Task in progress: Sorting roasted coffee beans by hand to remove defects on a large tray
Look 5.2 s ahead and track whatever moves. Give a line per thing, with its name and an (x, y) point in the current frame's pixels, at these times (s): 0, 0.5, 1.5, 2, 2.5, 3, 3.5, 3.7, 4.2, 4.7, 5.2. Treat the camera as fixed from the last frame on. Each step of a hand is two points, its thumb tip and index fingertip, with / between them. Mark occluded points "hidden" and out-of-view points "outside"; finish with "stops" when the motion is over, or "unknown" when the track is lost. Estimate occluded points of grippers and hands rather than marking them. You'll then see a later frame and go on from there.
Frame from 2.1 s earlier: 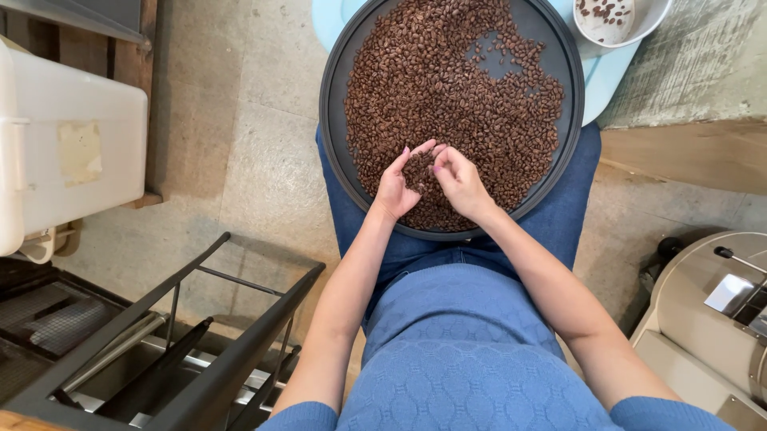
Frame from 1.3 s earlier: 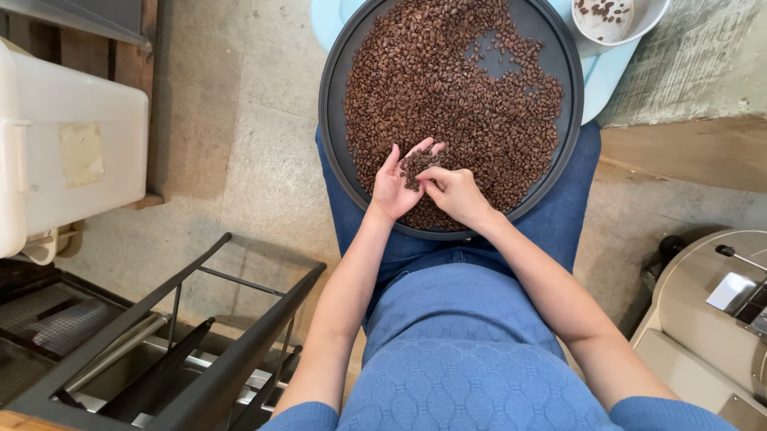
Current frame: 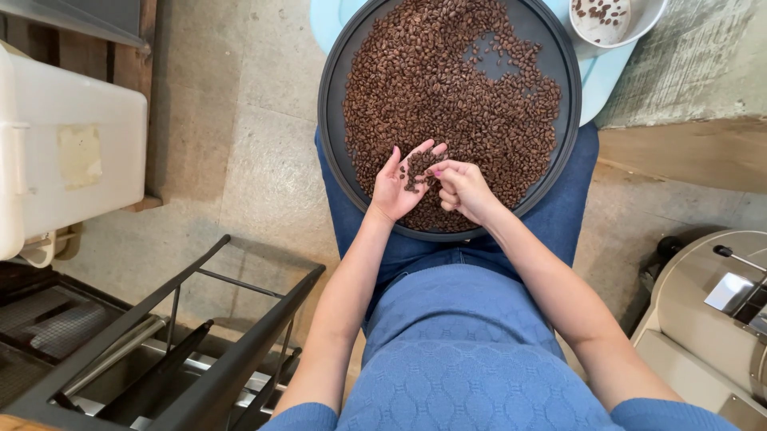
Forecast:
left hand: (392, 146)/(430, 140) (392, 145)/(432, 139) (388, 145)/(427, 138) (385, 142)/(428, 136) (387, 140)/(396, 121) (390, 140)/(393, 128) (401, 146)/(409, 136) stops
right hand: (437, 174)/(431, 171) (456, 179)/(452, 180) (443, 178)/(436, 166) (463, 172)/(460, 166) (468, 170)/(466, 165) (465, 171)/(465, 159) (483, 159)/(479, 151) (466, 160)/(457, 148) (456, 155)/(456, 146) (454, 151)/(455, 147) (477, 139)/(473, 151)

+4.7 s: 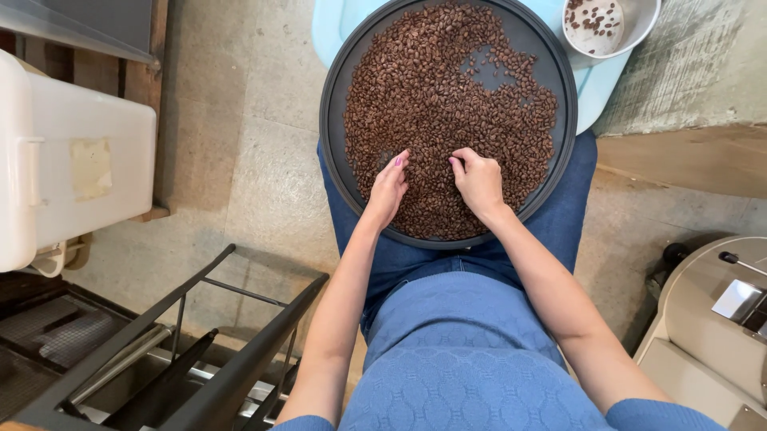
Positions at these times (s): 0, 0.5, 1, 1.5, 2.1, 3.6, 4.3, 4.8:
right hand: (454, 160)/(454, 156) (475, 149)/(472, 160) (473, 157)/(463, 145) (435, 180)/(420, 160) (454, 140)/(445, 129) (448, 135)/(445, 128) (454, 137)/(455, 138) (447, 155)/(434, 156)

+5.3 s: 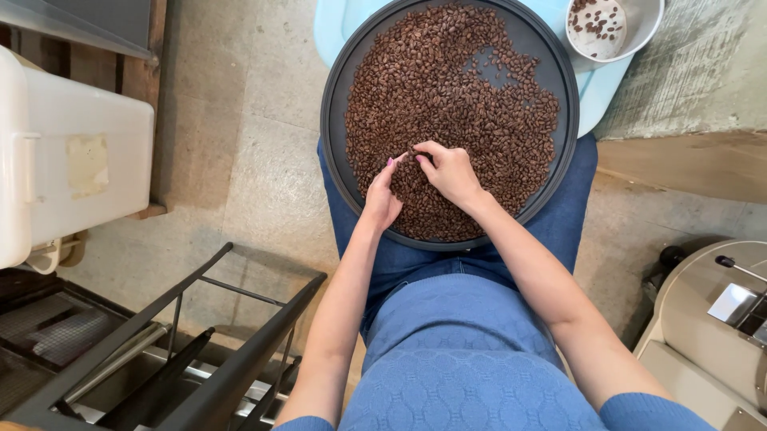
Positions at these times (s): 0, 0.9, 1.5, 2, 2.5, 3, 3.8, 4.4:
right hand: (423, 158)/(416, 149) (428, 169)/(418, 162) (425, 155)/(423, 165) (421, 177)/(409, 169) (422, 163)/(417, 164) (423, 179)/(415, 176) (419, 179)/(418, 174) (441, 165)/(441, 170)

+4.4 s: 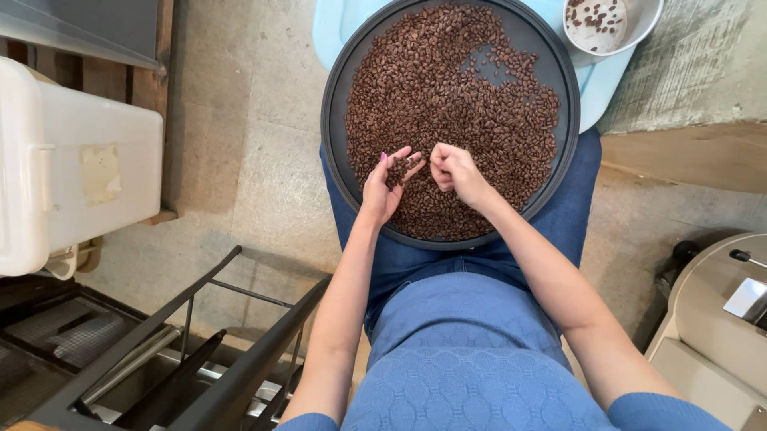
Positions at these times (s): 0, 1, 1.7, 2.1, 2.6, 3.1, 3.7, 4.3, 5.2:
left hand: (382, 152)/(407, 147) (377, 152)/(403, 145) (385, 154)/(402, 145) (386, 156)/(403, 147) (387, 156)/(404, 148) (388, 155)/(403, 148) (389, 151)/(404, 141) (388, 153)/(396, 139) (411, 143)/(397, 119)
right hand: (439, 163)/(439, 168) (455, 166)/(444, 161) (440, 187)/(430, 183) (438, 194)/(435, 190) (427, 206)/(419, 201) (410, 207)/(406, 205) (460, 162)/(457, 162) outside/(582, 7) (486, 137)/(487, 114)

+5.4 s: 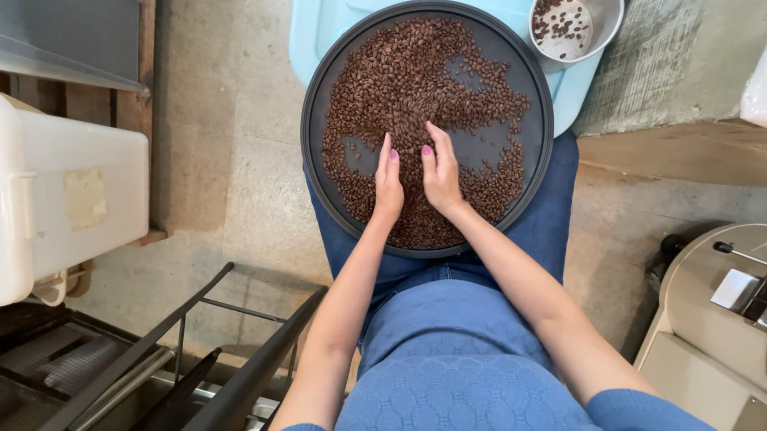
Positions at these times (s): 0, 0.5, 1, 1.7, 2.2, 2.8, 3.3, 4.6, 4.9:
handful of roasted coffee beans: (410, 159) (398, 172) (397, 175) (396, 176) (396, 176) (395, 178) (393, 176) stops
left hand: (393, 149)/(385, 132) (378, 145)/(396, 140) (377, 153)/(402, 142) (379, 156)/(402, 145) (378, 157)/(404, 146) (378, 158)/(404, 149) (375, 158)/(401, 148) (369, 154)/(396, 141) (368, 157)/(395, 145)
right hand: (426, 145)/(426, 121) (420, 156)/(417, 140) (495, 137)/(495, 133) (507, 141)/(504, 136) (527, 141)/(520, 131) (517, 133)/(514, 132) (515, 128)/(517, 128) (451, 144)/(442, 138) (447, 150)/(442, 140)

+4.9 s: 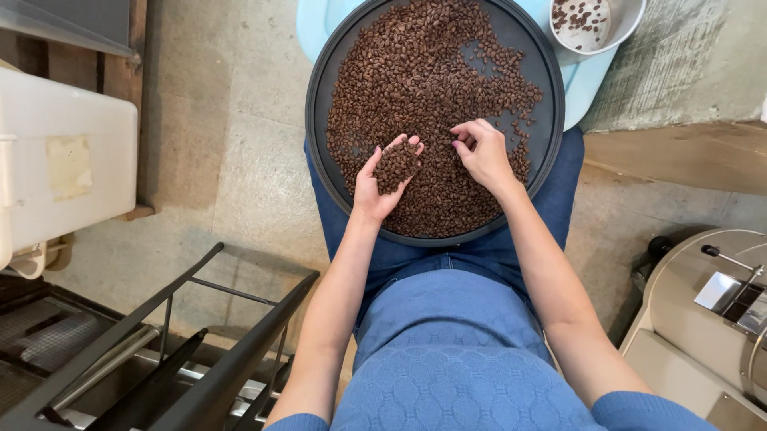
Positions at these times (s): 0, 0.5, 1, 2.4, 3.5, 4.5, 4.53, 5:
right hand: (457, 143)/(453, 131) (451, 141)/(449, 135) (472, 143)/(454, 134) (411, 172)/(405, 169) (416, 153)/(406, 151) (405, 164)/(397, 154) (405, 164)/(397, 155) (408, 157)/(402, 158)

